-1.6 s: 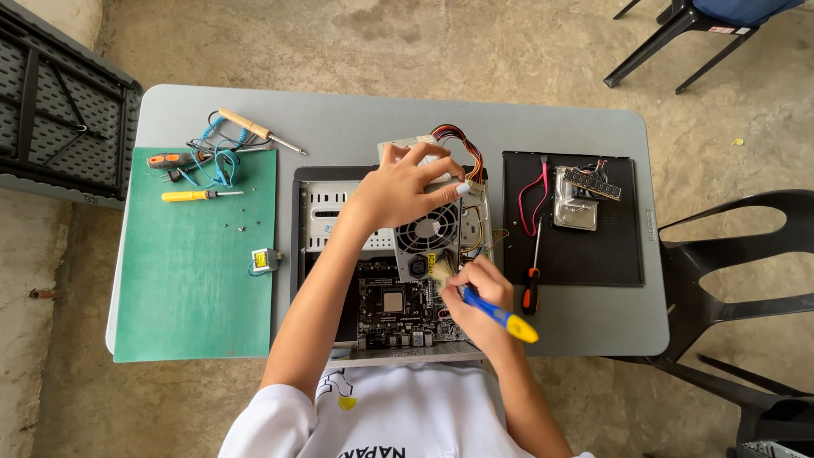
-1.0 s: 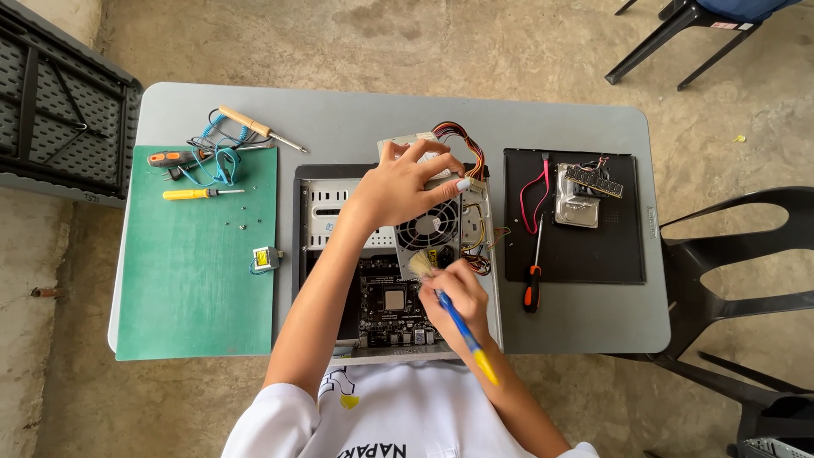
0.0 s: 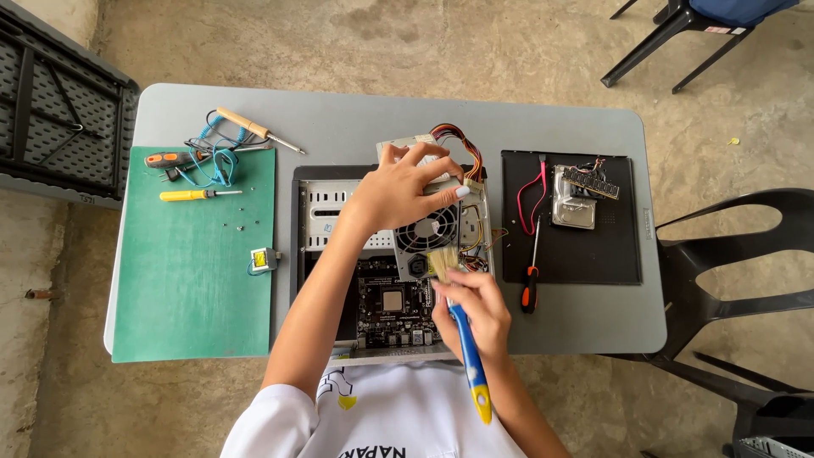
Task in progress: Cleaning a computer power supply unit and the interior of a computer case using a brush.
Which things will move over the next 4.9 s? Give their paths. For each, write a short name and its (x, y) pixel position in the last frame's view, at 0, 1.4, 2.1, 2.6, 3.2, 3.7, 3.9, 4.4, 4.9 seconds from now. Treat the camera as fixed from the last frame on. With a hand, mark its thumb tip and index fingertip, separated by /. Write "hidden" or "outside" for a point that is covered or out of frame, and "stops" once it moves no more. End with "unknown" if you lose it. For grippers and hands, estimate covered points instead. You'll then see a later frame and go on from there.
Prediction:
blue and yellow paintbrush: (464, 333) (434, 281) (468, 329) (523, 275) (458, 254) (463, 247) (456, 217) (452, 216) (456, 209)
gray power supply unit: (424, 214) (389, 244) (385, 262) (386, 290) stops
multicolored power supply cable bundle: (462, 146) (453, 162) (494, 213) (478, 261) (459, 296) (465, 291) (469, 273) stops
left hand: (464, 194)/(456, 180) (374, 241)/(322, 198) (380, 301)/(338, 240) (390, 331)/(349, 281) (390, 337)/(341, 286) stops
right hand: (443, 296)/(434, 287) (409, 287)/(406, 267) (445, 317)/(423, 331) (462, 262)/(464, 246) (432, 295)/(423, 290) (446, 290)/(434, 286) (424, 237)/(408, 231) (424, 243)/(415, 235) (427, 234)/(416, 226)

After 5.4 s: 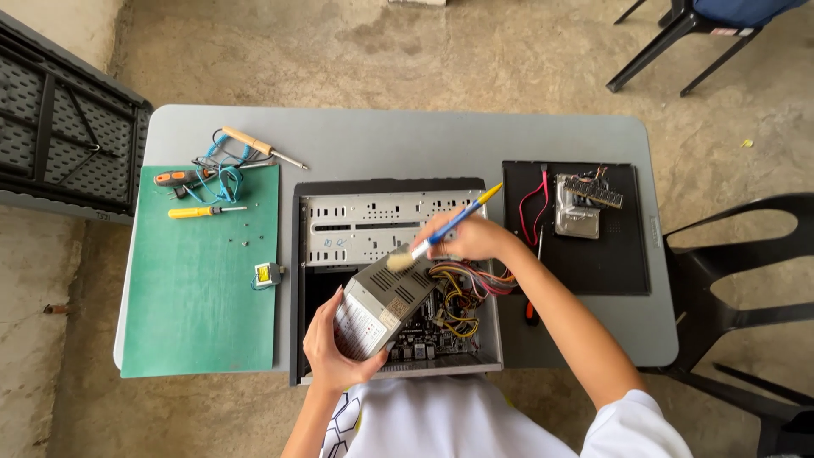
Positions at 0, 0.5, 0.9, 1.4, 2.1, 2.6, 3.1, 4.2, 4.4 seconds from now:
blue and yellow paintbrush: (446, 228) (448, 231) (443, 222) (443, 224) (460, 223) (445, 243) (456, 248) (563, 224) (509, 239)
gray power supply unit: (384, 303) (384, 302) (384, 302) (387, 305) (382, 306) (377, 307) (373, 315) (338, 284) (341, 275)
multicolored power supply cable bundle: (468, 284) (467, 282) (466, 283) (467, 287) (463, 286) (465, 300) (471, 304) (452, 257) (448, 262)
left hand: (383, 345)/(340, 293) (383, 344)/(340, 290) (383, 345)/(342, 293) (386, 347)/(346, 295) (384, 349)/(342, 295) (379, 357)/(338, 301) (374, 366)/(331, 310) (340, 350)/(276, 292) (349, 326)/(288, 264)
right hand: (427, 255)/(413, 248) (431, 261)/(419, 257) (424, 250)/(414, 245) (423, 258)/(419, 253) (430, 241)/(422, 232) (423, 276)/(424, 279) (432, 280)/(430, 281) (557, 206)/(523, 182) (498, 229)/(468, 217)

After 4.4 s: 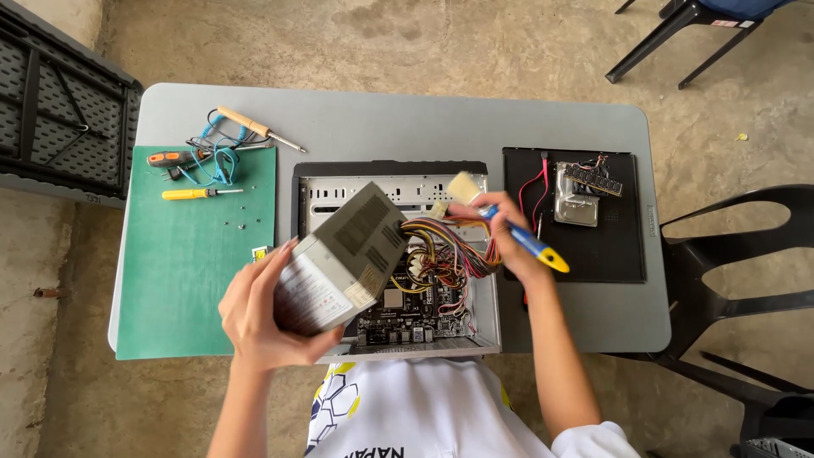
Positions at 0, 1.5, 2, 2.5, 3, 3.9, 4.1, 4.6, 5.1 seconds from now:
blue and yellow paintbrush: (509, 226) (468, 287) (472, 286) (471, 287) (475, 284) (494, 319) (580, 340) (507, 356) (527, 354)
gray power supply unit: (338, 261) (381, 195) stops
multicolored power supply cable bundle: (448, 248) (432, 277) stops
left hand: (347, 311)/(286, 247) (382, 238)/(400, 159) unknown
right hand: (499, 215)/(468, 204) (441, 278)/(432, 273) (440, 279)/(434, 271) (440, 279)/(434, 269) (441, 276)/(434, 274) (485, 289)/(468, 288) (564, 324)/(553, 316) (511, 353)/(516, 354) (533, 345)/(530, 335)

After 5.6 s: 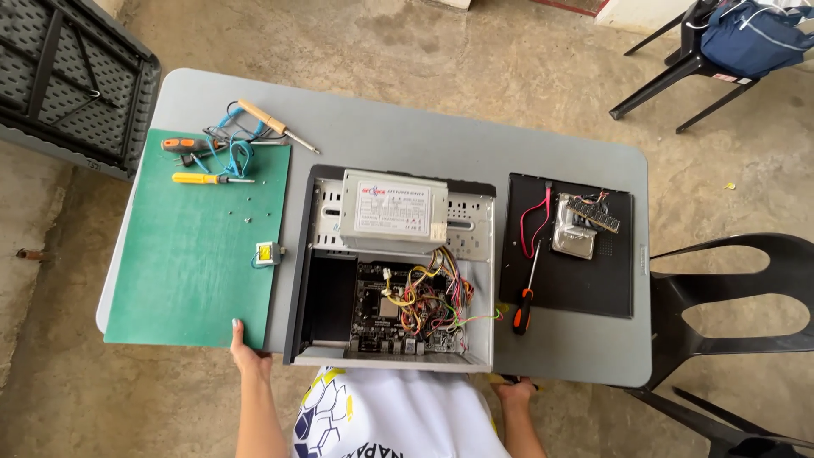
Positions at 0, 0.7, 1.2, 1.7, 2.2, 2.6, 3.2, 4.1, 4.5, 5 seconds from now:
blue and yellow paintbrush: (511, 379) (619, 416) (526, 322) (479, 336) (465, 340) (482, 344) (441, 366) (467, 360) (487, 340) (500, 335)
multicolored power supply cable bundle: (430, 294) (430, 294) (435, 298) (430, 291) (433, 288) (432, 286) (436, 282) (436, 278) (433, 281) (430, 282)
left hand: (235, 317)/(243, 319) (177, 310)/(164, 316) (407, 311)/(392, 276) (414, 298)/(394, 314) (404, 293)/(398, 290) (395, 287)/(404, 289) (407, 295)/(423, 285) (404, 303)/(423, 300) (400, 298)/(432, 287) (389, 307)/(430, 312)
right hand: (519, 367)/(515, 355) (627, 409)/(617, 396) (532, 301)/(517, 284) (467, 316)/(463, 304) (454, 324)/(445, 310) (468, 332)/(459, 312) (414, 347)/(419, 341) (431, 327)/(435, 317) (445, 305)/(453, 309) (448, 313)/(456, 311)

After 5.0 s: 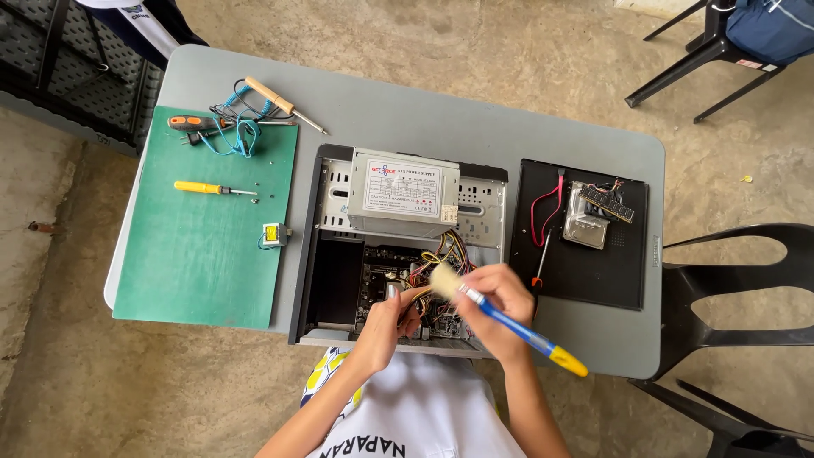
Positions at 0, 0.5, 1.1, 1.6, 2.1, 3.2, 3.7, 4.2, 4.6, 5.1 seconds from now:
blue and yellow paintbrush: (506, 321) (502, 327) (483, 331) (463, 347) (456, 353) (446, 350) (454, 353) (485, 340) (489, 337) (469, 332)
left hand: (394, 289)/(435, 295) (404, 293)/(426, 282) (393, 281)/(432, 283) (398, 281)/(401, 292) (404, 286)/(408, 294) (402, 279)/(405, 294) (404, 283)/(407, 294) (414, 289)/(423, 301) (409, 292)/(422, 299) (407, 294)/(414, 298)
right hand: (454, 297)/(462, 295) (452, 299)/(459, 299) (434, 303)/(444, 305) (427, 313)/(433, 319) (417, 326)/(427, 332) (416, 324)/(425, 330) (416, 327)/(422, 330) (438, 307)/(445, 313) (452, 300)/(459, 304) (435, 303)/(445, 305)

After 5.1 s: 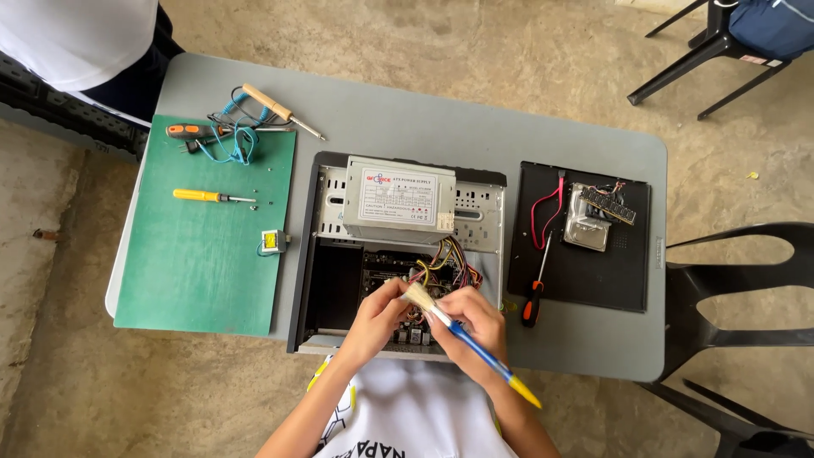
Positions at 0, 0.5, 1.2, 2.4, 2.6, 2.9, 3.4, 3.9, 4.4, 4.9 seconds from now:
blue and yellow paintbrush: (468, 340) (484, 322) (465, 291) (502, 289) (466, 297) (513, 304) (505, 294) (485, 300) (503, 292) (500, 289)
multicolored power supply cable bundle: (441, 267) (439, 269) (432, 272) (435, 281) (435, 273) (433, 281) (434, 287) (437, 278) (435, 290) (436, 285)
left hand: (406, 300)/(413, 304) (408, 308)/(417, 317) (401, 316)/(411, 320) (406, 303)/(405, 294) (395, 296)/(399, 282) (401, 285)/(411, 282) (415, 277)/(411, 299) (412, 275)/(407, 299) (416, 281)/(409, 304) (427, 293)/(412, 308)
right hand: (433, 311)/(443, 312) (449, 298)/(459, 309) (435, 283)/(436, 280) (473, 261)/(474, 256) (433, 287)/(432, 283) (483, 273)/(481, 267) (474, 269)/(467, 265) (447, 295)/(442, 299) (467, 276)/(458, 277) (462, 271)/(453, 271)

